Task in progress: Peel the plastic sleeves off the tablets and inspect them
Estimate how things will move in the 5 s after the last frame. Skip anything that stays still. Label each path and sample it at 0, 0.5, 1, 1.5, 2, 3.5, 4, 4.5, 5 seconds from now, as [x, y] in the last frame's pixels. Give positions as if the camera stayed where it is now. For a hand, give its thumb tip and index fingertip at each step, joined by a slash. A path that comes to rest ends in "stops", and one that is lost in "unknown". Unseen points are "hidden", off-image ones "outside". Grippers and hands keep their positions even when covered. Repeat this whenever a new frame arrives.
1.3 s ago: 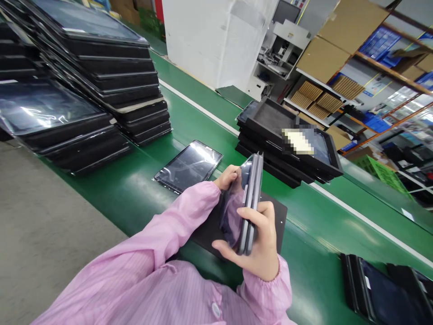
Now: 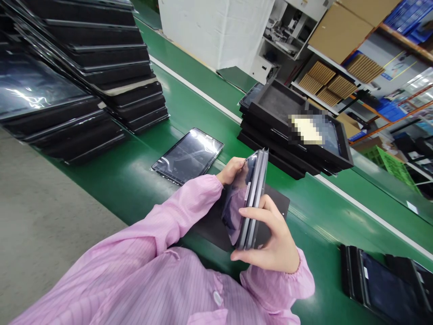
gray tablet in clear plastic sleeve: [257, 200] [258, 205] [259, 207] [259, 214] [257, 217] [255, 231] [268, 247] [270, 198] [290, 202]
gray tablet in clear plastic sleeve: [242, 199] [242, 203] [243, 204] [244, 212] [243, 213] [241, 226] [247, 241] [247, 211] [260, 195]
left hand: [244, 161]/[240, 172] [245, 162]/[241, 174] [246, 163]/[240, 173] [248, 167]/[244, 176] [248, 168]/[244, 176] [249, 179]/[242, 180] [254, 197]/[245, 193] [249, 149]/[245, 162] [243, 149]/[246, 163]
right hand: [226, 259]/[235, 213] [227, 274]/[243, 200] [229, 274]/[242, 202] [246, 279]/[263, 184] [244, 267]/[265, 184] [245, 250]/[278, 185] [243, 240]/[246, 212] [259, 204]/[258, 195] [302, 191]/[282, 184]

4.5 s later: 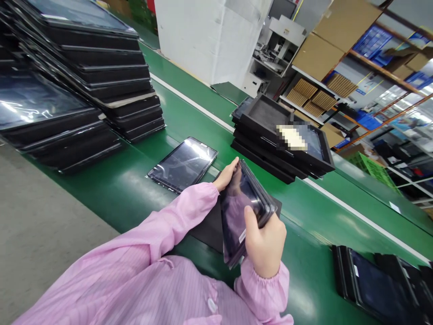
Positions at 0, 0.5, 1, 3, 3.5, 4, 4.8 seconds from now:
gray tablet in clear plastic sleeve: [261, 199] [280, 203] [277, 204] [250, 188] [230, 188] [229, 192] [233, 197]
gray tablet in clear plastic sleeve: [240, 212] [252, 197] [252, 192] [237, 193] [222, 190] [221, 194] [224, 198]
left hand: [241, 155]/[238, 167] [236, 155]/[239, 168] [235, 157]/[239, 167] [222, 140]/[223, 155] unknown
right hand: [250, 202]/[249, 195] [288, 190]/[271, 186] [289, 185]/[271, 186] [273, 202]/[252, 193] [233, 196]/[233, 185] [228, 201]/[223, 189] [229, 205]/[229, 191]

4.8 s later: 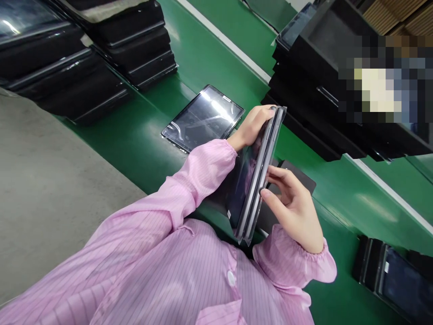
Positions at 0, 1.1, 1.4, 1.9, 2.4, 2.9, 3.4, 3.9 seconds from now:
gray tablet in clear plastic sleeve: [265, 176] [264, 178] [264, 178] [265, 177] [267, 178] [268, 183] [272, 185] [282, 189]
gray tablet in clear plastic sleeve: [252, 175] [251, 177] [251, 176] [252, 175] [252, 176] [252, 181] [255, 182] [260, 189]
left hand: [282, 99]/[270, 123] [285, 92]/[267, 123] [281, 93]/[267, 124] [285, 94]/[266, 124] [287, 94]/[268, 123] [293, 94]/[271, 125] [293, 102]/[272, 126] [297, 114]/[276, 130]
right hand: [260, 189]/[261, 169] [250, 199]/[260, 163] [251, 199]/[261, 163] [253, 198]/[260, 162] [254, 201]/[260, 163] [254, 210]/[260, 170] [261, 210]/[263, 172] [275, 210]/[269, 183]

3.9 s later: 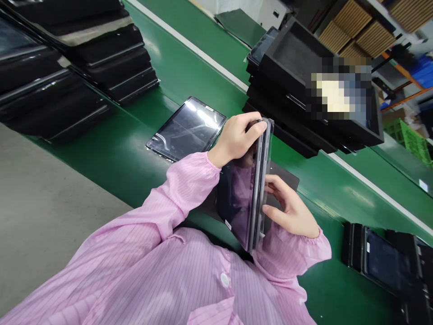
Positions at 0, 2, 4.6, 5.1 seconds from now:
gray tablet in clear plastic sleeve: [262, 185] [261, 225] [269, 193] [242, 178]
gray tablet in clear plastic sleeve: [244, 188] [243, 223] [252, 191] [233, 173]
left hand: [267, 119]/[252, 134] [270, 202]/[303, 164] [294, 111]/[265, 148] [276, 102]/[266, 147]
right hand: [259, 206]/[251, 181] [279, 194]/[292, 157] [223, 204]/[223, 200] [241, 193]/[263, 164]

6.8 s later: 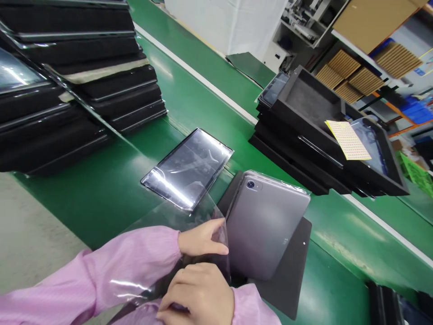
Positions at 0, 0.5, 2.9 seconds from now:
gray tablet in clear plastic sleeve: [262, 227] [257, 226] [295, 254]
left hand: [229, 254]/[238, 231] [231, 245]/[232, 229] [201, 230]/[208, 224]
right hand: outside/[155, 314] [163, 278]/[170, 279] [284, 260]/[273, 247]

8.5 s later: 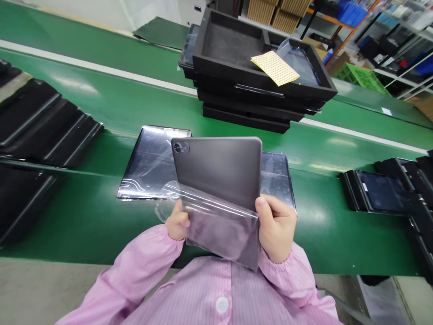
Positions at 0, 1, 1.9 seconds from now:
right hand: [253, 197]/[246, 203] [254, 213]/[245, 199] [255, 211]/[247, 197]

